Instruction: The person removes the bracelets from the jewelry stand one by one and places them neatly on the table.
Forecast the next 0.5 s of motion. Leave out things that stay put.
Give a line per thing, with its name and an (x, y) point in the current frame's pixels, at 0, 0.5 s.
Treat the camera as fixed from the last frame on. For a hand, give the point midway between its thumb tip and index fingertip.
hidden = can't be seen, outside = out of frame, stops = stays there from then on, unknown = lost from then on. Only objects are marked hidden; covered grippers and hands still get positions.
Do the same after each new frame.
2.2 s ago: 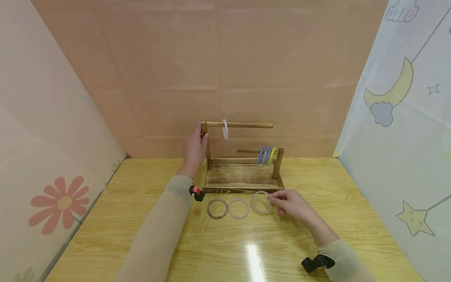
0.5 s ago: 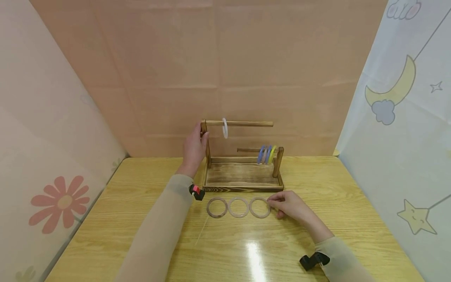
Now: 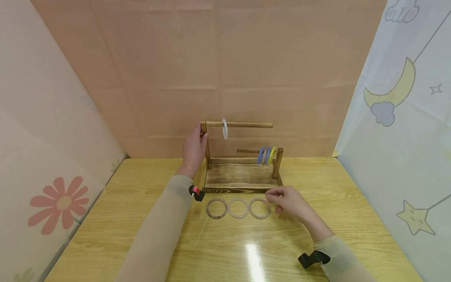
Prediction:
right hand: (269, 198) (258, 177)

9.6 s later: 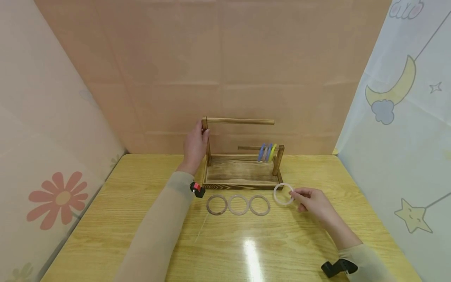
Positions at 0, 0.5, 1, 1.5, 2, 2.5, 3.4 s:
white bracelet: (283, 194) (281, 202) stops
right hand: (296, 195) (293, 202) (293, 205) (294, 205) (295, 202) (288, 190) (271, 168)

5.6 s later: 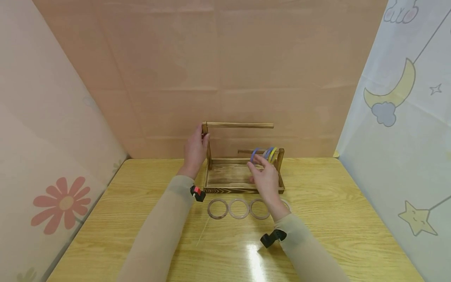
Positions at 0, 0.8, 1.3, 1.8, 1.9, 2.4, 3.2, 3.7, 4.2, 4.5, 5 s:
blue bracelet: (253, 157) (248, 159) (243, 159) (237, 160) (235, 161) (230, 171) (222, 198) (220, 216) (220, 229) (219, 234) (219, 237)
right hand: (254, 160) (249, 161) (246, 161) (242, 162) (242, 163) (238, 171) (232, 195) (228, 212) (227, 226) (226, 229) (226, 232)

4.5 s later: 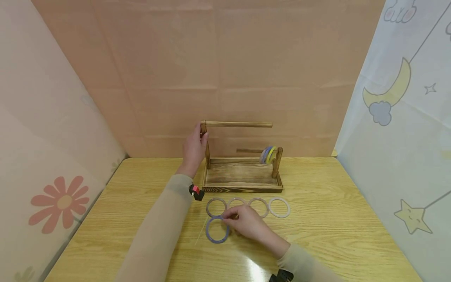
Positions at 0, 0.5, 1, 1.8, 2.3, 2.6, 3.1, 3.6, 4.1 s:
right hand: (225, 225) (225, 228) (226, 227) (228, 225) (231, 209) (240, 191) (253, 170) (261, 163) (262, 163)

